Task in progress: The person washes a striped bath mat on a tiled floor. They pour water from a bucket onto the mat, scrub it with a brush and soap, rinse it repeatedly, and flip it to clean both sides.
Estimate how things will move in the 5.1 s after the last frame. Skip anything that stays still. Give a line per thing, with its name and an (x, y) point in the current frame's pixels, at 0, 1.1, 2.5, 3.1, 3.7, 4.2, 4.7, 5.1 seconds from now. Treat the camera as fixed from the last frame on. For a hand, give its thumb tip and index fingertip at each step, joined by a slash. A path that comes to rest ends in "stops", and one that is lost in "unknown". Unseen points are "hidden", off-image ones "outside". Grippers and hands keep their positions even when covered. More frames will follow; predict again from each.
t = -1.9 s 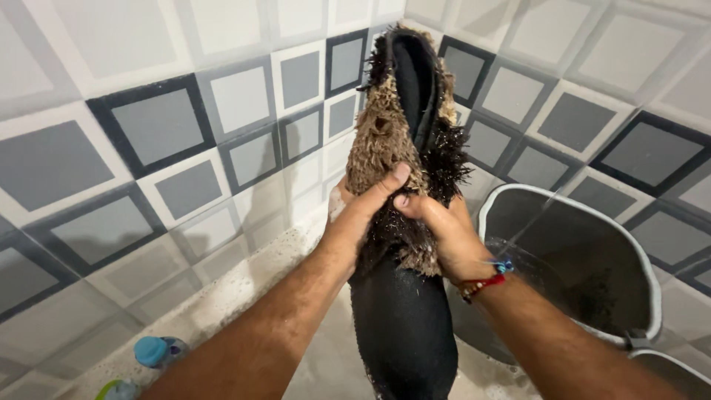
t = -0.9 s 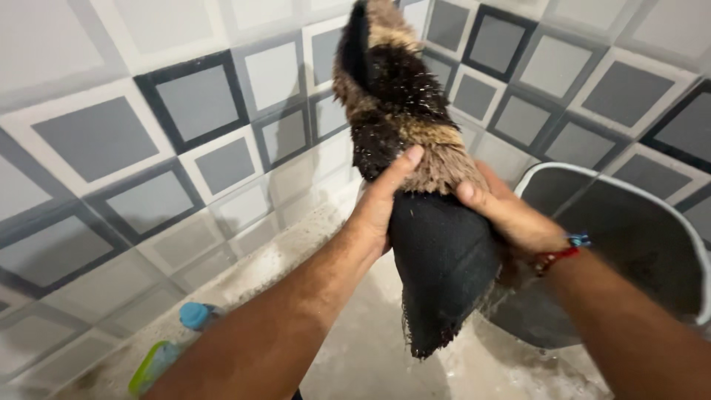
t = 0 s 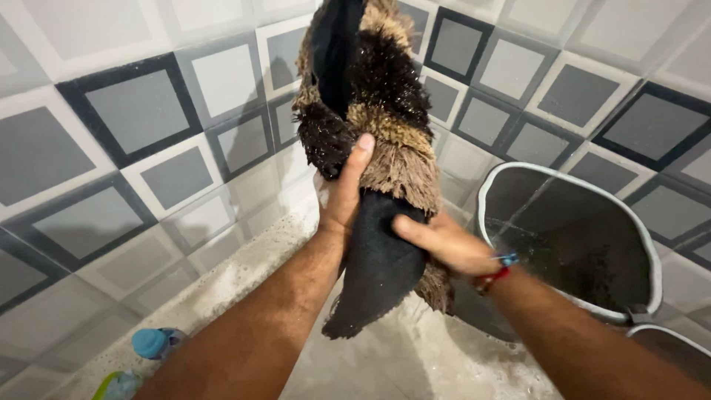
striped shaggy bath mat with black backing: (375, 161) (363, 149) (367, 134) (398, 188) (371, 252) (358, 327) (336, 306) (336, 306)
left hand: (366, 146)/(360, 131) (356, 131)/(338, 123) (341, 129)/(350, 128) (376, 163)/(355, 151) (315, 153)/(297, 168) (281, 213)/(275, 205) (257, 194)/(251, 175) (270, 230)/(261, 205)
right hand: (401, 228)/(386, 201) (438, 220)/(446, 230) (383, 262)/(392, 252) (420, 175)/(417, 180) (461, 226)/(473, 204) (450, 269)/(450, 251) (439, 221)/(445, 204) (425, 230)/(431, 217)

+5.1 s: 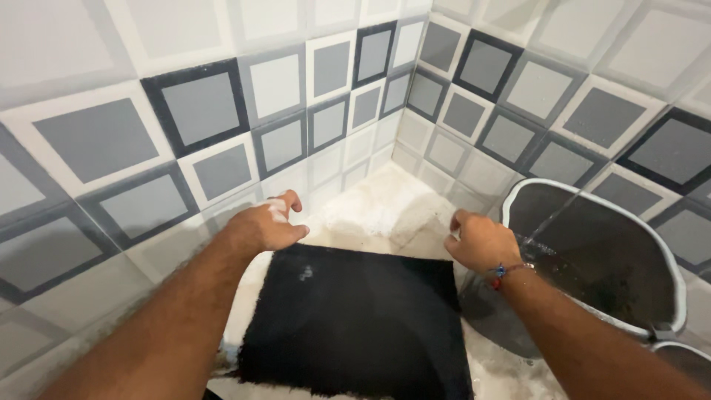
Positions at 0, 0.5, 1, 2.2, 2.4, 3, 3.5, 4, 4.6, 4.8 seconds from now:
black scrub brush with tan bristles: (228, 364) (228, 364) (228, 364) (257, 313) (207, 356) (200, 398) (255, 377) (267, 373) (352, 250) (385, 244)
green soap dish with blue soap: (137, 372) (137, 372) (137, 372) (137, 372) (137, 372) (137, 372) (137, 372) (170, 378) (272, 221) (312, 204)
left hand: (301, 232)/(293, 208) (274, 268)/(280, 241) (193, 297)/(201, 260) (183, 310)/(191, 256) (176, 305)/(183, 257) (166, 321)/(177, 266) (170, 316)/(177, 261) (177, 313)/(187, 256) (276, 217)/(267, 191) (289, 166)/(322, 194)
right hand: (450, 239)/(456, 227) (409, 253)/(394, 206) (243, 362)/(244, 327) (215, 317)/(224, 289) (191, 385)/(180, 361) outside/(184, 387) outside/(203, 396) outside (339, 250)/(317, 237) (382, 244)/(347, 223)

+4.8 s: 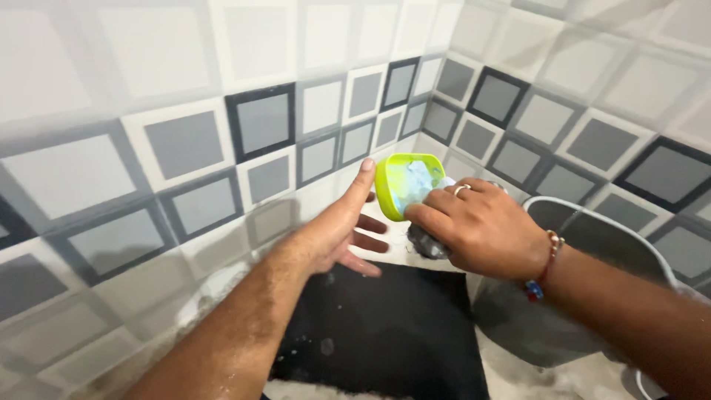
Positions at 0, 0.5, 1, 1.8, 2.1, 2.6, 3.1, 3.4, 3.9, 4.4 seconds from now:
black scrub brush with tan bristles: (431, 238) (559, 216) (547, 242) (500, 214) (497, 214) (481, 206) (494, 225) (477, 208) (477, 226) (479, 213)
green soap dish with blue soap: (409, 184) (497, 215) (498, 206) (469, 196) (463, 197) (459, 196) (464, 197) (467, 195) (462, 203) (458, 198)
left hand: (366, 165)/(374, 195) (473, 197)/(503, 195) (472, 188)/(485, 190) (474, 203)/(463, 170) (465, 193)/(456, 172) (456, 176)/(450, 173) (451, 175)/(449, 175) (441, 169)/(464, 179) (463, 188)/(451, 179) (458, 181)/(444, 174)
right hand: (439, 230)/(414, 211) (526, 239)/(529, 195) (544, 230)/(529, 222) (491, 239)/(492, 194) (486, 237)/(490, 194) (469, 231)/(486, 196) (475, 217)/(475, 208) (471, 236)/(473, 196) (466, 251)/(459, 222) (470, 236)/(468, 200)

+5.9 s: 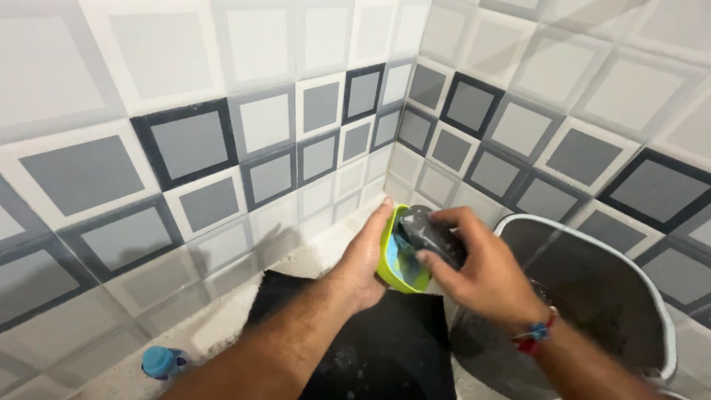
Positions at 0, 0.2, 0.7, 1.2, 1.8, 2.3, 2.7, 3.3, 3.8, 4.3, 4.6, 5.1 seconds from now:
black scrub brush with tan bristles: (431, 238) (433, 236) (421, 229) (417, 242) (421, 232) (444, 247) (462, 252) (424, 245) (436, 238) (440, 242) (433, 242) (334, 268)
green soap dish with blue soap: (402, 251) (404, 251) (400, 253) (397, 248) (400, 248) (399, 242) (399, 238) (393, 247) (398, 251) (394, 243) (377, 257) (258, 275)
left hand: (385, 201)/(420, 218) (384, 203)/(417, 218) (381, 206)/(418, 217) (374, 208)/(409, 219) (381, 202)/(414, 212) (370, 202)/(403, 207) (367, 195)/(405, 206) (382, 199)/(410, 215) (383, 207)/(392, 222) (370, 196)/(404, 212) (361, 225)/(365, 235) (243, 268)/(246, 269)
right hand: (421, 257)/(433, 219) (423, 253)/(439, 220) (410, 249)/(431, 213) (407, 263)/(422, 224) (424, 259)/(435, 217) (448, 221)/(448, 214) (466, 222)/(451, 232) (417, 270)/(429, 224) (431, 245)/(455, 216) (452, 226)/(459, 214) (444, 218)/(446, 216) (331, 244)/(338, 243)

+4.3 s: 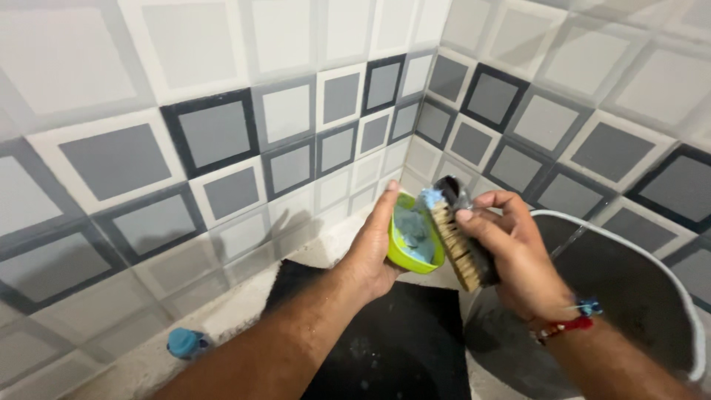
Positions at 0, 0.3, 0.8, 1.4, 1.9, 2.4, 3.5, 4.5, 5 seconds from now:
black scrub brush with tan bristles: (459, 233) (451, 233) (351, 257) (362, 295) (330, 342) (350, 367) (368, 343) outside (405, 369)
green soap dish with blue soap: (412, 233) (394, 247) (275, 264) (214, 328) stops
left hand: (388, 187)/(422, 203) (378, 216)/(382, 226) (262, 257)/(264, 258) (249, 325)/(239, 335) outside/(278, 329) outside/(286, 326) outside/(288, 328) outside/(291, 324) (332, 386)/(329, 321)
right hand: (471, 218)/(478, 206) (463, 209)/(465, 207) (348, 233)/(356, 233) (356, 273)/(368, 275) (329, 352)/(333, 325) (345, 385)/(341, 365) (361, 352)/(369, 334) outside (402, 390)/(401, 358)

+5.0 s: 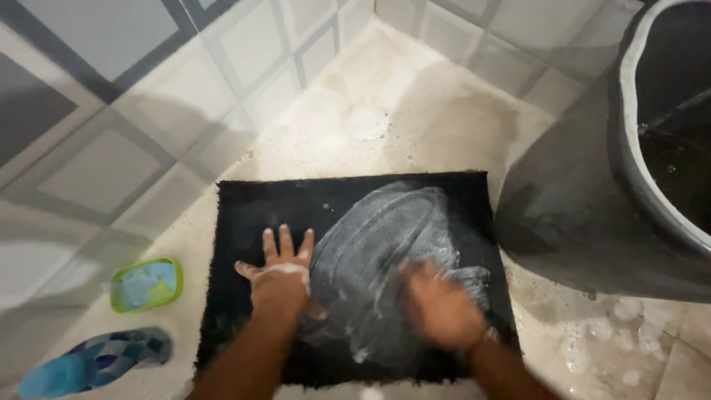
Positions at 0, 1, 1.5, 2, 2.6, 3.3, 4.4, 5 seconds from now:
black scrub brush with tan bristles: (413, 280) (456, 187) (417, 195) (359, 239) (462, 225) (324, 248) (321, 199) (251, 174)
left hand: (320, 323)/(302, 238) (328, 323)/(308, 230) (333, 314)/(310, 225) (333, 315)/(312, 225) (331, 317)/(309, 227) (322, 308)/(267, 233) (293, 334)/(232, 256) (292, 330)/(232, 256)
right hand: (411, 306)/(408, 266) (436, 197)/(451, 175) (397, 220)/(411, 199) (374, 239)/(382, 209) (450, 248)/(476, 231) (325, 267)/(322, 239) (319, 217)/(320, 188) (247, 187)/(255, 154)

